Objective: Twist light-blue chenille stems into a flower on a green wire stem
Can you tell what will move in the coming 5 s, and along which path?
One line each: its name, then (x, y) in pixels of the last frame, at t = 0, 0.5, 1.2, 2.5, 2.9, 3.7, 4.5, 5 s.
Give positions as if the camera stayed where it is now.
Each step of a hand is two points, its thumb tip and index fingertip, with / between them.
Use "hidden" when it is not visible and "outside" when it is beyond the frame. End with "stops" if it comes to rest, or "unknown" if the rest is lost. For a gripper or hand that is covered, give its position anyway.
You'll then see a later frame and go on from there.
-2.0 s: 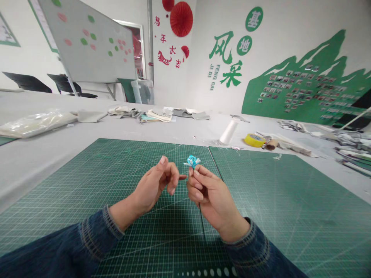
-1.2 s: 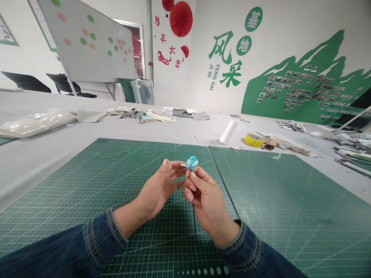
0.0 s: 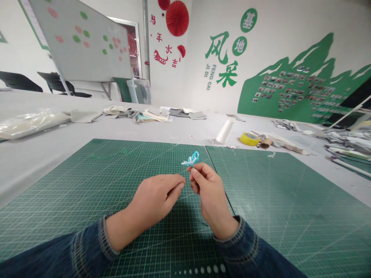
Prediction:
light-blue chenille flower on green wire stem: (192, 161) (177, 171) (174, 175) (174, 175) (167, 197) (187, 163) (187, 163) (174, 179)
left hand: (183, 187)/(186, 189) (173, 183)/(179, 182) (171, 174)/(171, 178) (173, 181)/(173, 180) (169, 178)/(168, 182) (170, 172)/(171, 173) (168, 183)/(171, 187) (169, 180)/(174, 176)
right hand: (191, 168)/(191, 172) (186, 177)/(180, 183) (178, 181)/(179, 184) (184, 181)/(182, 189) (178, 191)/(174, 198) (189, 172)/(192, 172) (189, 170)/(190, 171) (183, 179)/(180, 184)

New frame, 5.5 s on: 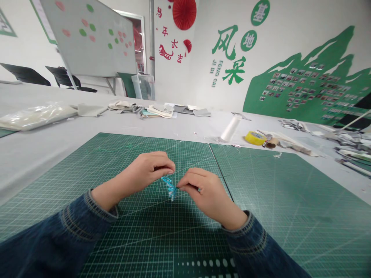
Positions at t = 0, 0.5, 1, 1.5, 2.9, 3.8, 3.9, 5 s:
light-blue chenille flower on green wire stem: (171, 188) (188, 161) (189, 161) (182, 164) (188, 159) (190, 160) (190, 161) (183, 164)
left hand: (173, 169)/(174, 174) (182, 174)/(179, 179) (184, 181)/(187, 182) (180, 180)/(183, 177) (183, 174)/(181, 178) (180, 174)/(183, 176) stops
right hand: (182, 183)/(178, 189) (191, 169)/(193, 170) (195, 168)/(194, 171) (192, 172)/(188, 176) (191, 168)/(195, 169) (192, 168)/(194, 170) (192, 168)/(195, 170) (193, 172)/(188, 176)

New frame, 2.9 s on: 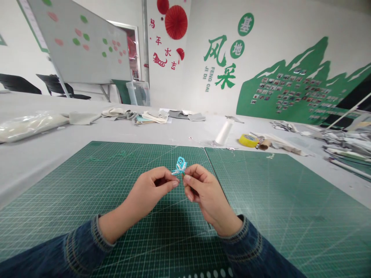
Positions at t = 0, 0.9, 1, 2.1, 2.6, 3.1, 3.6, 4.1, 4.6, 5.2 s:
light-blue chenille flower on green wire stem: (180, 167) (182, 168) (182, 168) (176, 171) (170, 187) (158, 205) (178, 170) (185, 165) (185, 166) (171, 182)
left hand: (176, 182)/(174, 186) (172, 182)/(176, 184) (172, 182)/(176, 184) (172, 185)/(174, 183) (167, 182)/(170, 181) (163, 192)/(164, 195) (174, 183)/(169, 190) (176, 185)/(181, 189) (178, 189)/(182, 191) (167, 179)/(171, 177)
right hand: (183, 176)/(187, 177) (184, 175)/(187, 177) (184, 175)/(187, 177) (185, 179)/(181, 184) (179, 183)/(179, 192) (169, 201)/(166, 209) (182, 178)/(184, 179) (187, 174)/(189, 176) (187, 172)/(189, 174) (180, 182)/(177, 188)

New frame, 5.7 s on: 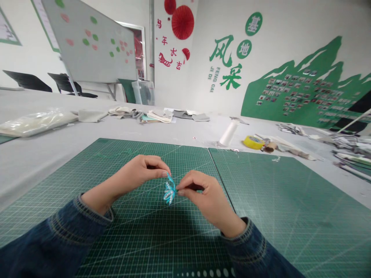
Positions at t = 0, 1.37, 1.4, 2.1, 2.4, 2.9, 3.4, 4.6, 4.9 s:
light-blue chenille flower on green wire stem: (170, 191) (185, 169) (185, 169) (173, 186) (171, 189) (187, 167) (186, 170) (167, 202) (181, 172)
left hand: (170, 174)/(170, 178) (181, 183)/(185, 184) (181, 183)/(184, 184) (175, 178)/(176, 179) (172, 177)/(174, 182) (180, 181)/(182, 187) (181, 185)/(183, 186) (172, 182)/(173, 187) (176, 175)/(175, 179)
right hand: (179, 191)/(178, 193) (192, 176)/(189, 181) (192, 176)/(188, 181) (183, 185)/(180, 192) (179, 188)/(177, 193) (188, 174)/(190, 178) (188, 177)/(189, 182) (176, 197)/(174, 204) (185, 180)/(189, 183)

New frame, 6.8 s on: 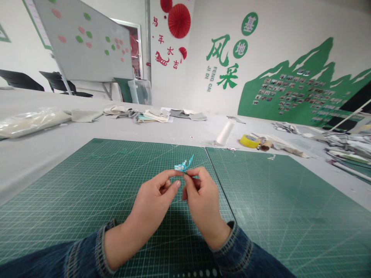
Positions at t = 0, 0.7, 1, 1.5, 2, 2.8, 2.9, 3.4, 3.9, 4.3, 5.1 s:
light-blue chenille flower on green wire stem: (184, 167) (179, 168) (174, 164) (173, 166) (172, 166) (171, 167) (172, 166) (173, 166) stops
left hand: (178, 182)/(182, 177) (181, 176)/(178, 177) (176, 171)/(173, 173) (178, 171)/(172, 176) (176, 171)/(172, 178) (177, 173)/(172, 178) (178, 173)/(173, 178) (175, 174)/(170, 178) (175, 174)/(172, 177) stops
right hand: (186, 175)/(186, 178) (181, 179)/(184, 181) (179, 175)/(177, 179) (176, 179)/(178, 184) (175, 177)/(178, 182) (177, 181)/(177, 187) (177, 183)/(178, 187) (175, 181)/(180, 184) (176, 179)/(180, 183) (174, 180)/(179, 184) (178, 179)/(174, 190)

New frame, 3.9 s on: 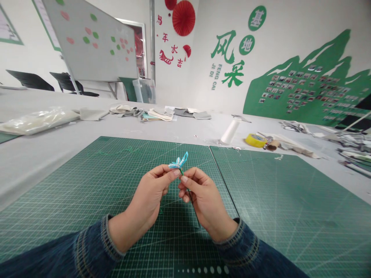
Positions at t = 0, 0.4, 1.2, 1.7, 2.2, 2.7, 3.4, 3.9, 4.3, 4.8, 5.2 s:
light-blue chenille flower on green wire stem: (179, 163) (178, 164) (180, 166) (180, 165) (180, 164) (177, 166) (175, 165) (178, 165) (178, 165) (181, 167) (186, 171)
left hand: (181, 171)/(178, 174) (182, 171)/(177, 175) (182, 174)/(178, 176) (180, 173)/(175, 176) (179, 173)/(175, 175) (181, 172)/(175, 178) (182, 173)/(178, 176) (182, 173)/(176, 176) (181, 174)/(177, 176) (184, 174)/(179, 177) (186, 178)/(181, 183)
right hand: (182, 176)/(186, 180) (179, 177)/(184, 181) (184, 176)/(180, 187) (182, 178)/(180, 189) (183, 175)/(182, 185) (182, 176)/(180, 185) (182, 178)/(180, 186) (181, 178)/(183, 185) (180, 177)/(182, 185) (186, 172)/(187, 175) (191, 170)/(194, 169)

